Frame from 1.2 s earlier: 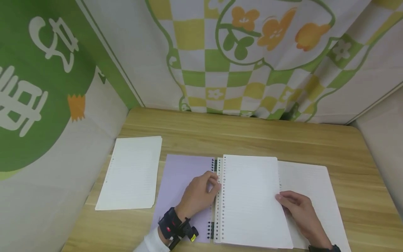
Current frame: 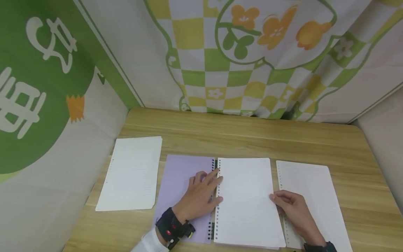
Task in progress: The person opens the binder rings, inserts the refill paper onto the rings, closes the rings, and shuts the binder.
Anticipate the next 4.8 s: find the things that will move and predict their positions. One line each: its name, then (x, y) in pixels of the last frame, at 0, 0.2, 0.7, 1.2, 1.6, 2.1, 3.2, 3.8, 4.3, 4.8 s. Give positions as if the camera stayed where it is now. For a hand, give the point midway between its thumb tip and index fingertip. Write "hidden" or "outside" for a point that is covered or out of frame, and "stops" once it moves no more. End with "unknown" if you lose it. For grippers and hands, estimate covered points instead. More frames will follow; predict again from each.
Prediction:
left hand: (216, 186) (216, 193) (216, 202) (216, 202) (216, 202) (226, 195) (275, 218) (273, 214) (274, 212) (269, 192)
right hand: (263, 193) (263, 193) (263, 193) (264, 194) (273, 194) (298, 193) (330, 201) (332, 205) (333, 204) unknown

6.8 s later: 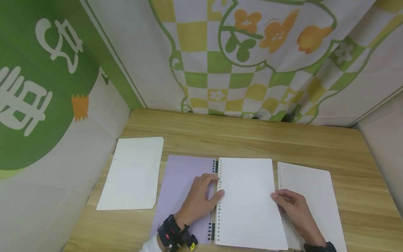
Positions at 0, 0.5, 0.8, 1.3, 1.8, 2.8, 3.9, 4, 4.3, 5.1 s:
white punched refill sheet: (309, 206) (309, 206) (309, 206) (309, 206) (309, 206) (309, 206) (309, 206) (309, 206) (318, 208) (318, 207)
left hand: (215, 183) (217, 180) (218, 181) (217, 196) (216, 205) (221, 200) (271, 228) stops
right hand: (264, 192) (264, 191) (264, 191) (264, 192) (263, 193) (293, 193) (330, 197) (330, 197) (331, 201) (333, 203)

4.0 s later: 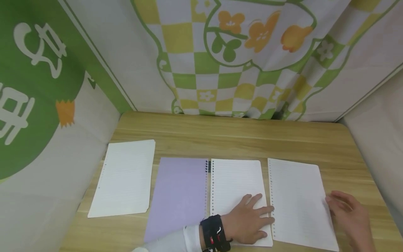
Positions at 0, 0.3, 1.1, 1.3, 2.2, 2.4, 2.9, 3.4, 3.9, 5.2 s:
white punched refill sheet: (300, 202) (303, 202) (304, 202) (307, 202) (285, 200) (278, 201) (257, 201) (244, 202) (241, 201) (239, 201)
left hand: (264, 225) (267, 225) (265, 223) (266, 221) (247, 190) (241, 190) (222, 191) (206, 186) (209, 181) (210, 203)
right hand: (319, 191) (320, 196) (323, 197) (322, 197) (301, 197) (293, 197) (273, 193) (260, 193) (257, 192) (255, 190)

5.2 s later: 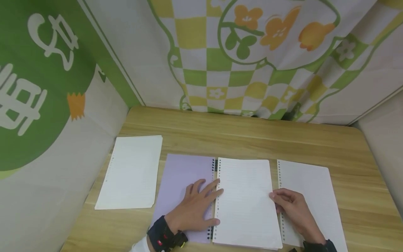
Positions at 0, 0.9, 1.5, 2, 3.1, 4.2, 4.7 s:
white punched refill sheet: (309, 204) (309, 204) (309, 204) (309, 204) (311, 206) (286, 202) (266, 204)
left hand: (216, 202) (217, 209) (216, 210) (250, 198) (272, 229) (249, 188) (232, 188)
right hand: (263, 191) (269, 191) (279, 189) (314, 187) (327, 200) (299, 199) (283, 192)

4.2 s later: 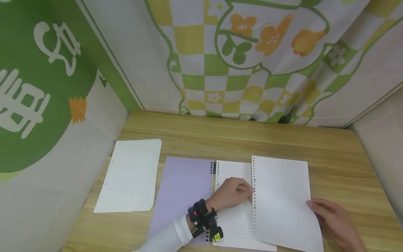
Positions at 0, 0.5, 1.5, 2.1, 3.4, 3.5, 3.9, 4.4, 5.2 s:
white punched refill sheet: (283, 203) (264, 205) (245, 203) stops
left hand: (247, 189) (230, 190) (210, 192) (210, 193) (215, 214) (214, 212) (191, 187) (133, 168) (109, 173)
right hand: (296, 200) (281, 194) (260, 194) (260, 194) (266, 194) (267, 189) (236, 172) (179, 170) (145, 181)

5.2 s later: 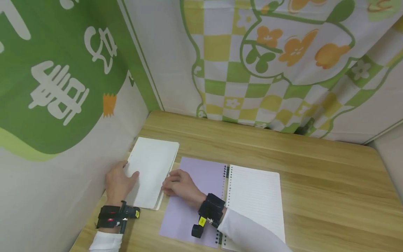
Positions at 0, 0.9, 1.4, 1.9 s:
right hand: (162, 178) (162, 179) (165, 181) (170, 176)

